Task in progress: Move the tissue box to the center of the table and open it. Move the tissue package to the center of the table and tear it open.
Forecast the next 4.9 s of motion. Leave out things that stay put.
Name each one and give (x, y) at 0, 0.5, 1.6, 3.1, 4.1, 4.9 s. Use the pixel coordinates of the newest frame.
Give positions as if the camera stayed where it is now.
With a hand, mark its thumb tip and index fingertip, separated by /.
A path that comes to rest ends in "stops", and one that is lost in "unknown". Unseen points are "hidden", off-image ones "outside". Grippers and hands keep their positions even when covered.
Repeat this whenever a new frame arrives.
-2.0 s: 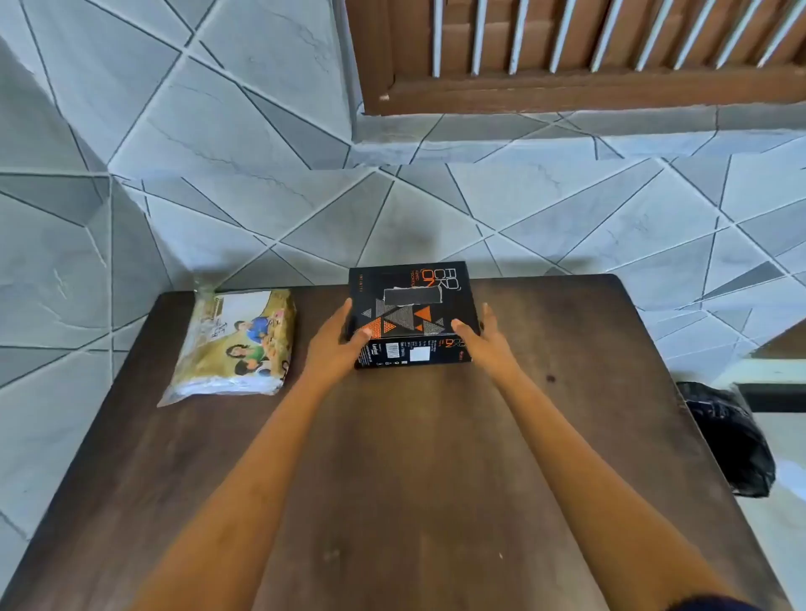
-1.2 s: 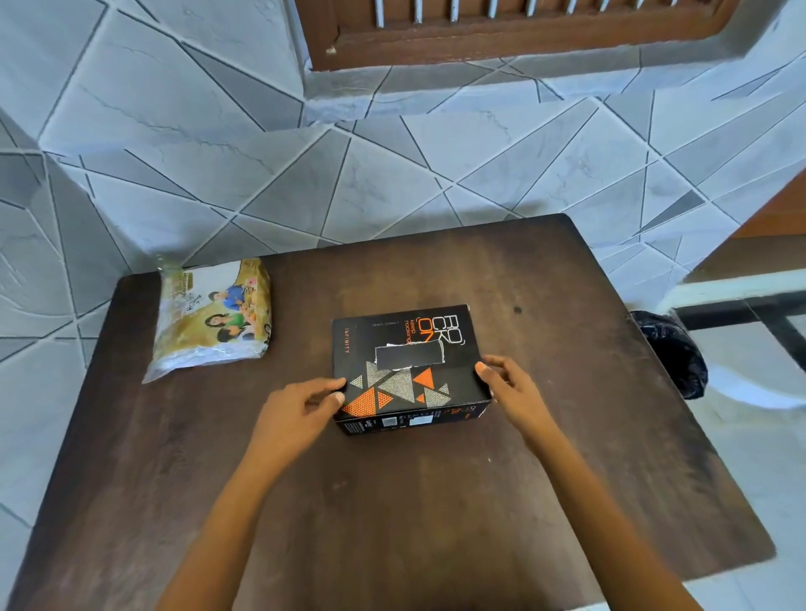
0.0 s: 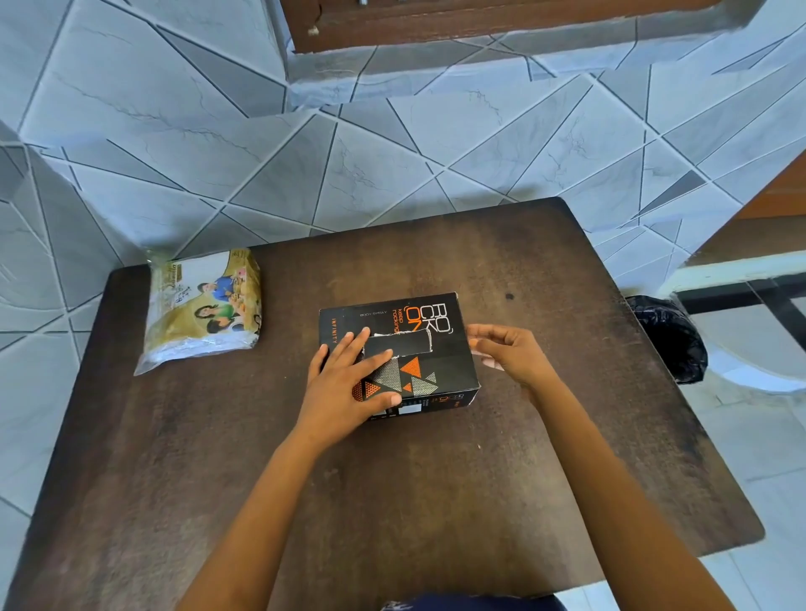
black and orange cardboard tissue box: (399, 354) (402, 354) (403, 353) (394, 329) (400, 341) (400, 341)
yellow and clear plastic tissue wrapper: (203, 306) (203, 306) (203, 306) (203, 306) (201, 364) (332, 531)
stack of white tissues with orange border: (203, 309) (203, 309) (203, 309) (203, 309) (201, 367) (335, 531)
left hand: (402, 395)/(391, 343) (406, 397)/(391, 343) (402, 392)/(390, 345) (334, 369)/(319, 331) (181, 402)/(164, 379) outside/(350, 571)
right hand: (472, 343)/(464, 333) (470, 340)/(460, 295) (474, 335)/(457, 301) (392, 330)/(396, 302) (239, 391)/(258, 349) (398, 527)/(420, 463)

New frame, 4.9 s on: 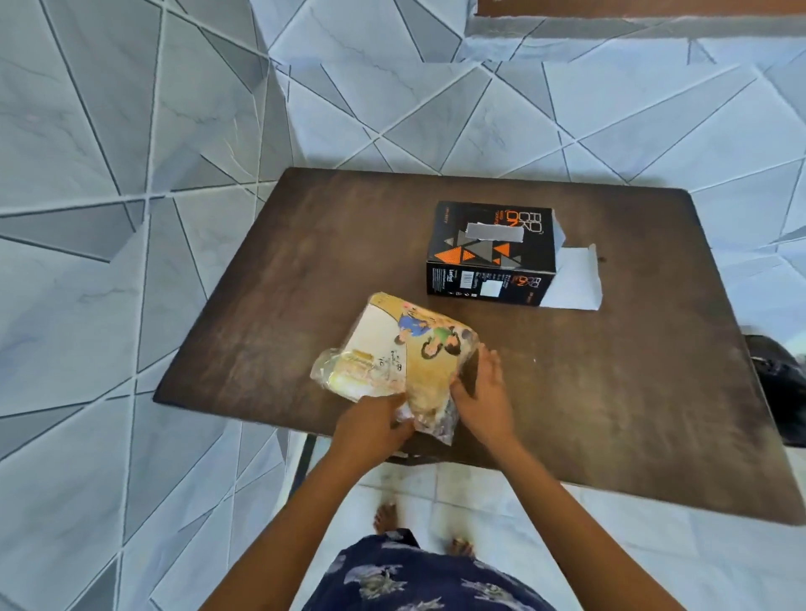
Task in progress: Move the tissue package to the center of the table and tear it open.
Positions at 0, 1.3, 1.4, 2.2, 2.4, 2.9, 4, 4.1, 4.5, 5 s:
yellow and clear plastic tissue wrapper: (402, 362) (435, 364) (434, 365) (433, 367) (433, 378) (450, 375) (458, 367) stops
stack of white tissues with orange border: (404, 362) (433, 367) (432, 367) (431, 368) (432, 369) (437, 364) stops
left hand: (414, 416)/(407, 394) (412, 371)/(421, 343) (412, 371)/(422, 344) (415, 361)/(419, 345) (422, 380)/(419, 342) (405, 342)/(402, 323) (434, 362)/(434, 344) (437, 360)/(434, 343) (437, 357)/(433, 345) (509, 368)/(503, 363)
right hand: (452, 377)/(482, 343) (432, 378)/(446, 382) (431, 376)/(442, 382) (422, 408)/(420, 392) (439, 443)/(437, 438) (502, 394)/(499, 375) (537, 375)/(549, 385) (529, 392)/(535, 392) (538, 395)/(538, 394) (515, 392)/(526, 397)

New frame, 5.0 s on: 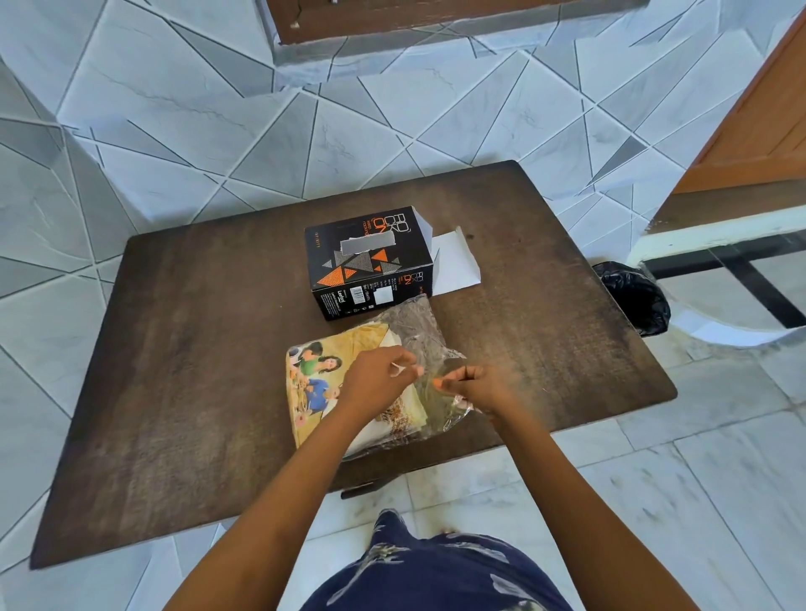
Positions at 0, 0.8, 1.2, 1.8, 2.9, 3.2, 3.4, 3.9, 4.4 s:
yellow and clear plastic tissue wrapper: (371, 378) (370, 383) (375, 383) (370, 388) (371, 387) (377, 390) (376, 390) (319, 399) (239, 405)
stack of white tissues with orange border: (354, 388) (354, 388) (354, 388) (360, 393) (357, 391) (358, 395) (357, 395) (373, 386) (349, 380)
left hand: (420, 365)/(414, 362) (424, 361)/(421, 372) (413, 353)/(410, 362) (304, 377)/(301, 359) (304, 409)/(303, 378) (301, 402)/(289, 383) (298, 400)/(304, 407) (221, 404)/(228, 411) (193, 405)/(167, 420)
right hand: (434, 384)/(444, 385) (452, 377)/(452, 383) (444, 365)/(456, 342) (416, 363)/(411, 373) (383, 377)/(386, 383) (379, 375)/(390, 378) (376, 379)/(381, 385) (389, 381)/(396, 374) (365, 371)/(370, 366)

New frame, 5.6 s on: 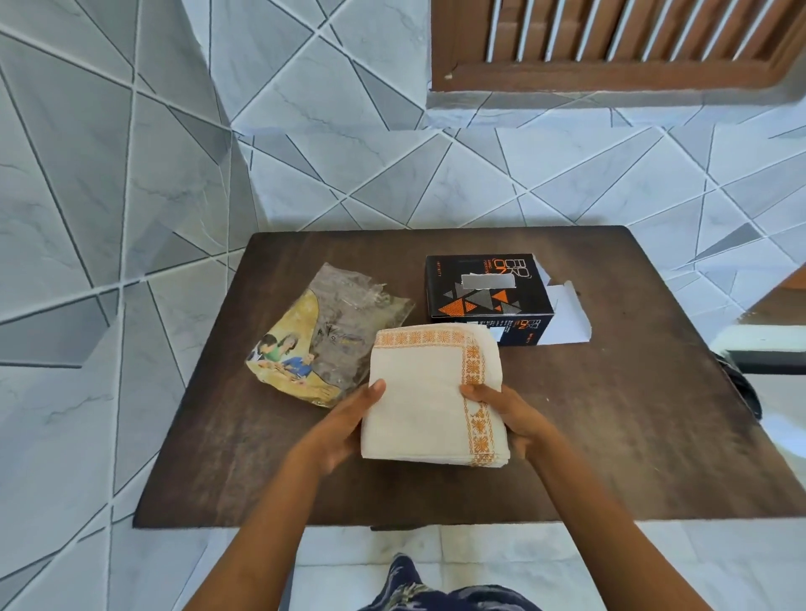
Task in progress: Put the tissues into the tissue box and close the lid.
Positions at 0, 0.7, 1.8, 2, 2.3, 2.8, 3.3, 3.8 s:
black and orange cardboard tissue box: (489, 297) (489, 297) (489, 297) (489, 297) (489, 297) (507, 322) (517, 324) (545, 319)
stack of white tissues with orange border: (435, 394) (469, 417) (397, 427) (401, 422) (412, 423) stops
left hand: (388, 383)/(400, 387) (395, 376)/(429, 396) (370, 425)/(354, 418) (363, 387)/(338, 377) (459, 322)/(445, 303) (466, 307)/(446, 278) (546, 382)/(493, 317) (545, 285)/(519, 239)
right hand: (459, 397)/(446, 384) (509, 413)/(481, 398) (419, 412)/(441, 396) (488, 360)/(493, 359) (540, 307)/(559, 303) (535, 355)/(536, 351) (552, 370)/(566, 332) (596, 282)/(630, 308)

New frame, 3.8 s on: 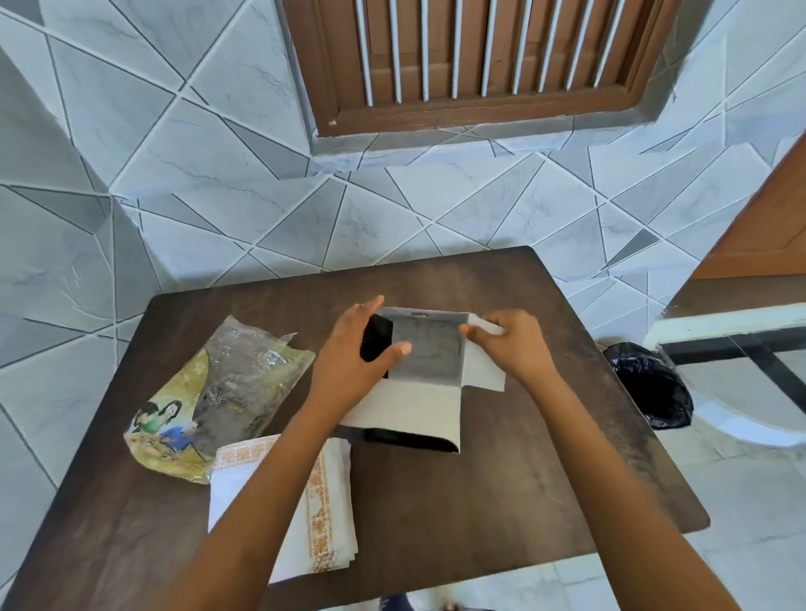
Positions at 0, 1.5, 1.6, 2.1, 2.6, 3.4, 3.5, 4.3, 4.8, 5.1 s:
stack of white tissues with orange border: (287, 508) (287, 508) (287, 508) (287, 508) (268, 516) (288, 498) (279, 483) (253, 298) (356, 297) (391, 271)
left hand: (405, 339)/(380, 293) (399, 391)/(371, 336) (396, 389)/(367, 341) (382, 400)/(352, 349) (219, 464)/(206, 452) (253, 496)/(251, 486) (235, 502)/(236, 470) (157, 296)/(181, 249) (337, 273)/(343, 250) (370, 252)/(372, 212)
right hand: (464, 326)/(495, 350) (464, 392)/(473, 324) (460, 388)/(474, 325) (438, 362)/(484, 300) (280, 460)/(281, 426) (309, 477)/(318, 459) (304, 473)/(307, 446) (263, 260)/(248, 220) (349, 261)/(343, 234) (400, 235)/(409, 199)

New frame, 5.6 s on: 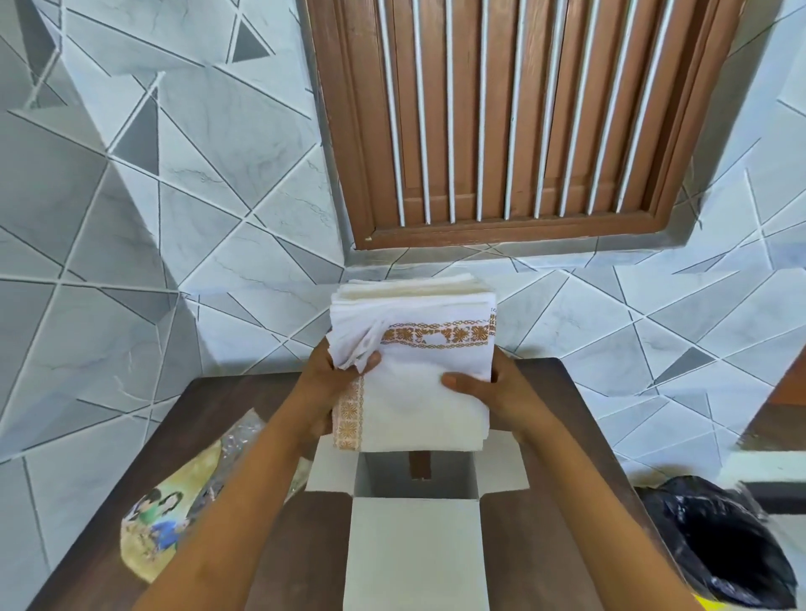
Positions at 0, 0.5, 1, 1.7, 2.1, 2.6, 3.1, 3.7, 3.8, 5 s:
black and orange cardboard tissue box: (417, 500) (417, 500) (417, 500) (417, 500) (417, 500) (417, 500) (417, 500) (430, 603) (430, 605) (423, 606)
stack of white tissues with orange border: (412, 367) (408, 398) (427, 431) (404, 449) (396, 444) (393, 438) (400, 447) (394, 466) (394, 468) (383, 454)
left hand: (387, 346)/(379, 331) (384, 446)/(393, 401) (372, 434)/(392, 440) (369, 459)/(377, 440) (371, 449)/(375, 439) (333, 455)/(345, 453) (362, 423)/(347, 415) (352, 469)/(359, 449) (346, 466)/(355, 439) (352, 460)/(360, 447)
right hand: (440, 380)/(443, 341) (441, 416)/(449, 371) (492, 428)/(478, 394) (434, 431)/(441, 358) (441, 424)/(429, 396) (433, 424)/(426, 396) (455, 484)/(443, 425) (450, 454)/(456, 454) (447, 456)/(455, 452) (444, 479)/(435, 428)

